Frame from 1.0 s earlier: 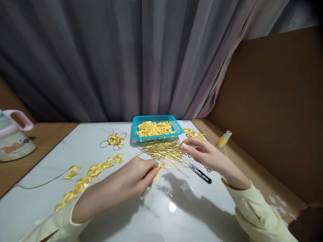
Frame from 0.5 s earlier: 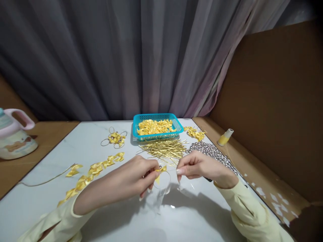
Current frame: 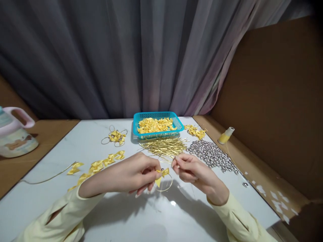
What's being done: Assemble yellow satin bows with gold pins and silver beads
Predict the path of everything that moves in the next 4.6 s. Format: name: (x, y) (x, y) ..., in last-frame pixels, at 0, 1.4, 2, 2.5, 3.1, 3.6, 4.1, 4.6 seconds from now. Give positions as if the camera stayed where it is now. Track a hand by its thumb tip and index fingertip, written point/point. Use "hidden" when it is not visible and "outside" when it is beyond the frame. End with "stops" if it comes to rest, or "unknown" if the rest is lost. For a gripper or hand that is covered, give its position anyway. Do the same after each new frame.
yellow satin bow with gold loop and silver bead: (163, 174) (166, 188) (171, 180) (172, 171) (175, 172) (175, 177) (175, 177) (173, 180)
left hand: (162, 176)/(151, 189) (166, 188)/(161, 197) (169, 178)/(165, 188) (173, 172)/(167, 186) (176, 174)/(169, 188) (176, 178)/(167, 194) (176, 178)/(166, 194) (173, 182)/(165, 196)
right hand: (176, 160)/(173, 168) (181, 182)/(175, 187) (188, 179)/(179, 186) (189, 186)/(180, 188) (182, 185)/(176, 195) (185, 180)/(183, 194) (186, 181)/(184, 197) (194, 177)/(195, 192)

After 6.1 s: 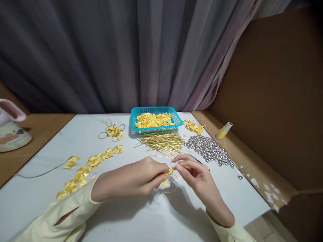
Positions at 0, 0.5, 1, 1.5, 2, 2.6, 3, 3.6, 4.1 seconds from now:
yellow satin bow with gold loop and silver bead: (169, 173) (169, 178) (168, 178) (168, 178) (167, 177) (166, 178) (166, 177) (166, 178) (168, 180)
left hand: (168, 177)/(161, 188) (167, 178)/(161, 189) (167, 180)/(161, 189) (168, 180)/(160, 189) (168, 179)/(158, 191) (169, 180)/(159, 194) (169, 183)/(163, 194) (170, 182)/(162, 194) (167, 183)/(158, 196)
right hand: (177, 166)/(175, 174) (174, 172)/(174, 181) (177, 185)/(172, 193) (184, 183)/(172, 187) (183, 184)/(169, 187) (182, 185)/(167, 188) (183, 184)/(168, 187) (181, 184)/(168, 188) (181, 176)/(174, 184)

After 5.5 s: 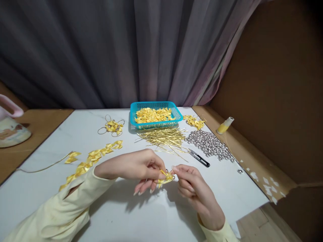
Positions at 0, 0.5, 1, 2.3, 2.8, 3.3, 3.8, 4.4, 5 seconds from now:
yellow satin bow with gold loop and silver bead: (166, 177) (169, 172) (171, 171) (183, 170) (180, 174) (175, 172) (170, 184) (170, 188) (168, 184)
left hand: (167, 180)/(156, 188) (168, 172)/(164, 179) (173, 172)/(166, 181) (168, 179)/(175, 185) (169, 181)/(174, 185) (171, 176)/(169, 187) (170, 185)/(163, 198) (169, 191)/(161, 202) (168, 187)/(166, 194)
right hand: (174, 168)/(173, 176) (177, 176)/(175, 187) (175, 178)/(173, 189) (185, 186)/(177, 193) (193, 171)/(187, 182) (192, 169)/(187, 183) (190, 185)/(182, 196) (183, 169)/(183, 183) (189, 171)/(185, 184)

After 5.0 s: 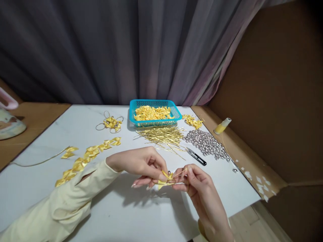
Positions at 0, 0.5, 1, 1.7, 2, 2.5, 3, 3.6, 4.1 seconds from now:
yellow satin bow with gold loop and silver bead: (167, 179) (168, 176) (176, 164) (172, 168) (170, 167) (169, 171) (168, 171) (170, 172) (173, 166)
left hand: (167, 181)/(165, 188) (166, 175)/(166, 180) (175, 164)/(173, 173) (169, 171)/(161, 184) (166, 172)/(160, 183) (164, 174)/(159, 184) (163, 174)/(157, 185) (164, 172)/(161, 186) (169, 168)/(166, 181)
right hand: (187, 167)/(183, 179) (186, 174)/(180, 188) (178, 186)/(175, 201) (193, 157)/(188, 158) (178, 176)/(176, 176) (182, 180)/(187, 190) (177, 171)/(173, 178) (175, 170)/(174, 179) (174, 173)/(170, 183)

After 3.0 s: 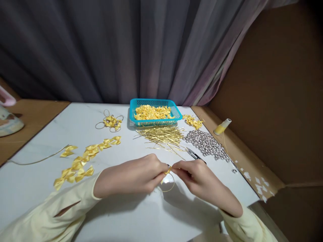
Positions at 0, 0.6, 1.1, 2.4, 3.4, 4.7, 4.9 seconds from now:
yellow satin bow with gold loop and silver bead: (168, 171) (170, 172) (174, 166) (172, 161) (172, 164) (174, 169) (175, 170)
left hand: (163, 175)/(157, 185) (164, 172)/(161, 186) (170, 168)/(166, 182) (174, 163)/(171, 174) (174, 166)/(167, 178) (177, 172)/(169, 185) (176, 173)/(170, 186)
right hand: (177, 171)/(174, 178) (176, 171)/(174, 179) (174, 173)/(171, 183) (177, 164)/(175, 166) (180, 171)/(180, 180) (178, 177)/(181, 190) (177, 181)/(177, 191)

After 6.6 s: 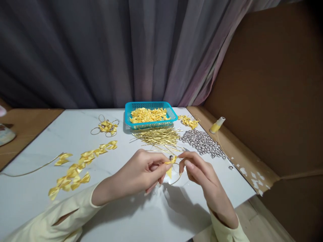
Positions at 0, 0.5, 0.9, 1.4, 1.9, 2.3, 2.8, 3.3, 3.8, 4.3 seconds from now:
yellow satin bow with gold loop and silver bead: (171, 164) (170, 169) (171, 171) (171, 170) (172, 168) (171, 168) (170, 169) (170, 171) (172, 178) (174, 179)
left hand: (173, 166)/(166, 181) (172, 171)/(164, 187) (173, 173)/(164, 189) (175, 169)/(167, 186) (175, 170)/(170, 185) (172, 170)/(168, 185) (172, 171)/(166, 187) (167, 175)/(163, 190) (170, 179)/(166, 192) (171, 183)/(175, 188)
right hand: (186, 163)/(178, 160) (174, 172)/(169, 165) (175, 172)/(169, 168) (176, 172)/(170, 168) (176, 170)/(171, 167) (174, 172)/(170, 162) (176, 174)/(171, 161) (176, 179)/(179, 170) (176, 183)/(178, 182) (178, 185)/(180, 191)

